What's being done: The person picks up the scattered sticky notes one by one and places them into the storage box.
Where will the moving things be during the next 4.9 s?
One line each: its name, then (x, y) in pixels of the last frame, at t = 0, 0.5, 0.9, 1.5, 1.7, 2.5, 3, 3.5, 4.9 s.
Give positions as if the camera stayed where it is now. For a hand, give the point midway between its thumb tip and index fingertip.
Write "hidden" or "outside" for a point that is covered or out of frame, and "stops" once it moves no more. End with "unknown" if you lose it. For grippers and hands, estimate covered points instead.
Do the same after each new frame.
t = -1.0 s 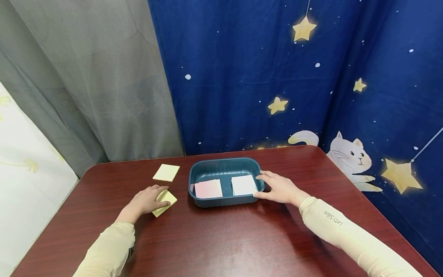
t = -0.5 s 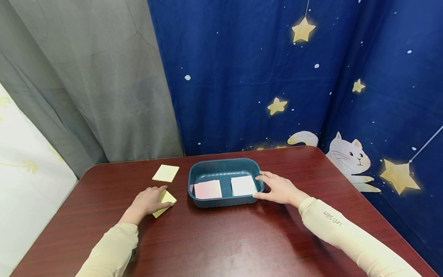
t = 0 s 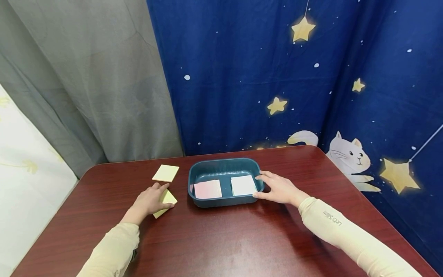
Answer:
yellow sticky note pad: (163, 204) (164, 207) (164, 207) (163, 206) (162, 203) (169, 191) (177, 185) (181, 184) (194, 184)
left hand: (166, 196) (167, 198) (167, 200) (166, 197) (165, 194) (173, 181) (181, 176) (186, 176) (200, 177)

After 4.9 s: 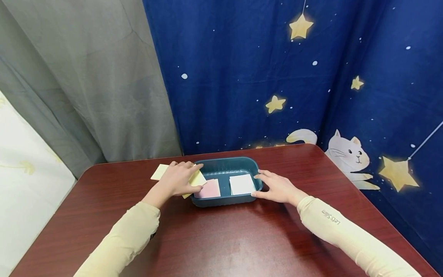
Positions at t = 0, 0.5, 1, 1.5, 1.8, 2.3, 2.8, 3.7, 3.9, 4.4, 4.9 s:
yellow sticky note pad: (192, 183) (196, 184) (199, 185) (207, 184) stops
left hand: (198, 177) (203, 178) (206, 181) (212, 181) (213, 183) (212, 187) (211, 189) (211, 190) (212, 191) (212, 192) (213, 187)

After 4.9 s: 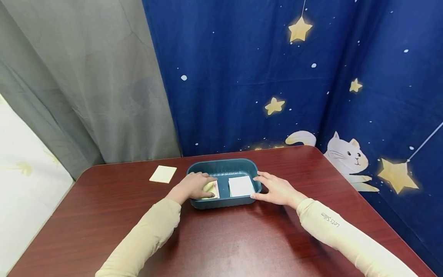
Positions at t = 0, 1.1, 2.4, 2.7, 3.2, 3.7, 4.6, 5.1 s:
left hand: (212, 189) (192, 167) (168, 167) (167, 168) (167, 171) (167, 173) (165, 177) (163, 178)

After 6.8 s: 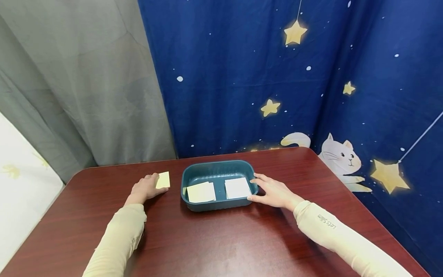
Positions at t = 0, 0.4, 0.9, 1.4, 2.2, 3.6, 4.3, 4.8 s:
pale yellow sticky note pad: (161, 181) (162, 179) (163, 180) (162, 183) (160, 179) (184, 165) (195, 169) (201, 175)
left hand: (158, 183) (156, 183) (156, 184) (155, 185) (155, 178) (181, 164) (192, 167) (199, 174)

